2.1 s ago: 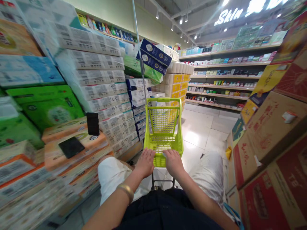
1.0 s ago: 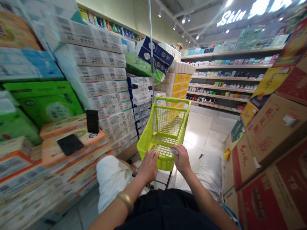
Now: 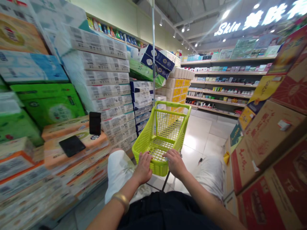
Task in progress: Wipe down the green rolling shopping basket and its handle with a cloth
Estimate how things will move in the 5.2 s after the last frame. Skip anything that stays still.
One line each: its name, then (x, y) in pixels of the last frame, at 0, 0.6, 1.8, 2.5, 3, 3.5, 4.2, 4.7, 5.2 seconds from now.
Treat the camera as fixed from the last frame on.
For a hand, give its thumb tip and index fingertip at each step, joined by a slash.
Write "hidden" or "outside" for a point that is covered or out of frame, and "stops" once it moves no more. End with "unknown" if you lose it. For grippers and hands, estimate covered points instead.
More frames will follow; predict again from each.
green rolling shopping basket: (162, 137) (166, 137) (170, 137) stops
small white cloth: (167, 157) (169, 154) (165, 150) (168, 146) (169, 146) (167, 149) (161, 154) (164, 152) (165, 150)
left hand: (148, 170)/(153, 161) (148, 167)/(153, 160) (156, 164)/(156, 163) stops
right hand: (170, 160)/(161, 157) (171, 157)/(163, 154) (168, 155)/(161, 151) (171, 153)/(163, 147) (172, 152)/(164, 146) (169, 153)/(161, 149) (164, 156)/(157, 152) (168, 154)/(161, 150) (169, 153)/(161, 149)

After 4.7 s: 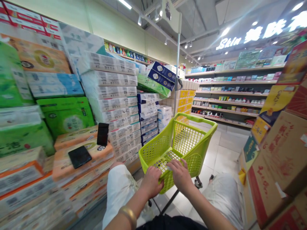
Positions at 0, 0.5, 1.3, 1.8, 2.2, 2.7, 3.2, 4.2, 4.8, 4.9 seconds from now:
small white cloth: (170, 167) (171, 165) (166, 170) (168, 168) (166, 171) (168, 165) (166, 168) (171, 163) (179, 157) (176, 159)
right hand: (175, 169)/(167, 165) (175, 168)/(167, 163) (172, 171)/(164, 166) (171, 169)/(164, 165) (169, 172)/(161, 166) (173, 168)/(165, 166) (172, 168)/(165, 169) (176, 165)/(167, 162) (183, 161)/(174, 157) (179, 163)/(171, 158)

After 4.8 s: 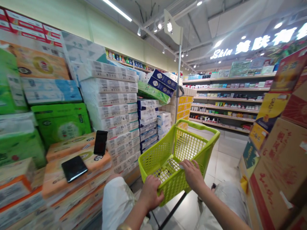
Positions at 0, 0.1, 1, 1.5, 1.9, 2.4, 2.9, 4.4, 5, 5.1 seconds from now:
small white cloth: (182, 166) (179, 168) (182, 166) (187, 161) (173, 168) (175, 165) (174, 166) (186, 164) (187, 163) (183, 165)
left hand: (161, 193)/(160, 192) (161, 192)/(160, 192) (156, 190)/(155, 188) (152, 188)/(152, 186) (166, 187)/(168, 171) (162, 185)/(165, 170) (160, 184)/(163, 171) (166, 184)/(168, 169) stops
right hand: (187, 171)/(177, 166) (183, 173)/(174, 168) (186, 169)/(177, 165) (191, 167)/(182, 161) (175, 172)/(169, 167) (178, 169)/(173, 165) (177, 171)/(171, 167) (189, 168)/(182, 163) (192, 166)/(185, 161) (188, 168)/(180, 162)

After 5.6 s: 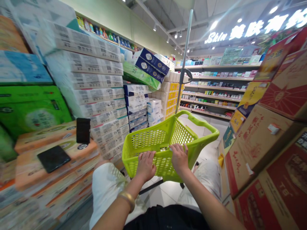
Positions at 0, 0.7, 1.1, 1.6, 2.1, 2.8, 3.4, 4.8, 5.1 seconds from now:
small white cloth: (172, 148) (168, 149) (174, 148) (175, 147) (182, 144) (200, 140) (206, 140) (190, 146) (186, 148)
left hand: (152, 165)/(155, 153) (152, 166)/(155, 153) (153, 166)/(156, 154) (153, 166)/(156, 154) (150, 164)/(154, 152) (145, 157)/(148, 149) (165, 161)/(166, 147) (184, 162)/(181, 152) (182, 161)/(178, 154)
right hand: (176, 150)/(170, 147) (173, 152)/(166, 148) (178, 151)/(171, 146) (180, 150)/(173, 146) (187, 147)/(179, 143) (204, 143)/(197, 138) (209, 142)/(202, 138) (189, 149)/(185, 145) (186, 150)/(181, 147)

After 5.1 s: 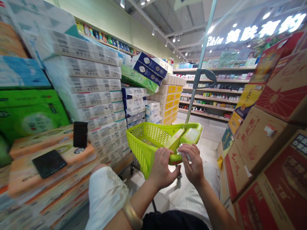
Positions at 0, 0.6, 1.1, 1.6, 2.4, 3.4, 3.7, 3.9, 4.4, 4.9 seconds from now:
small white cloth: (183, 151) (178, 153) (177, 155) (178, 158) (179, 151) (178, 149) (185, 136) (181, 143) (175, 138) (168, 136)
left hand: (179, 165)/(175, 158) (176, 166)/(172, 161) (175, 166)/(170, 160) (174, 165)/(169, 160) (173, 164)/(167, 159) (171, 164)/(166, 160) (169, 160)/(164, 160) (167, 157)/(162, 161) (153, 150)/(150, 158) (169, 151)/(167, 136)
right hand: (183, 154)/(178, 151) (180, 154)/(175, 152) (179, 158)/(174, 154) (178, 158)/(173, 154) (179, 152)/(174, 151) (180, 151)/(174, 149) (187, 139)/(181, 138) (181, 143)/(176, 143) (173, 137)/(170, 138) (170, 135)/(166, 136)

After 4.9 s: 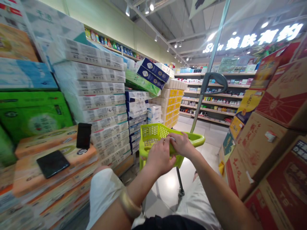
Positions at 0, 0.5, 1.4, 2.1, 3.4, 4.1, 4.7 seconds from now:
small white cloth: (170, 139) (174, 143) (170, 149) (185, 144) (166, 139) (183, 144) (186, 146)
left hand: (171, 154)/(170, 139) (171, 157)/(167, 142) (167, 157)/(164, 141) (164, 157)/(162, 140) (169, 156)/(160, 141) (158, 152)/(154, 142) (162, 151)/(163, 139)
right hand: (172, 138)/(168, 138) (175, 142)/(170, 141) (173, 152)/(168, 147) (185, 147)/(181, 143) (168, 139)/(164, 138) (185, 145)/(180, 141) (187, 147)/(182, 144)

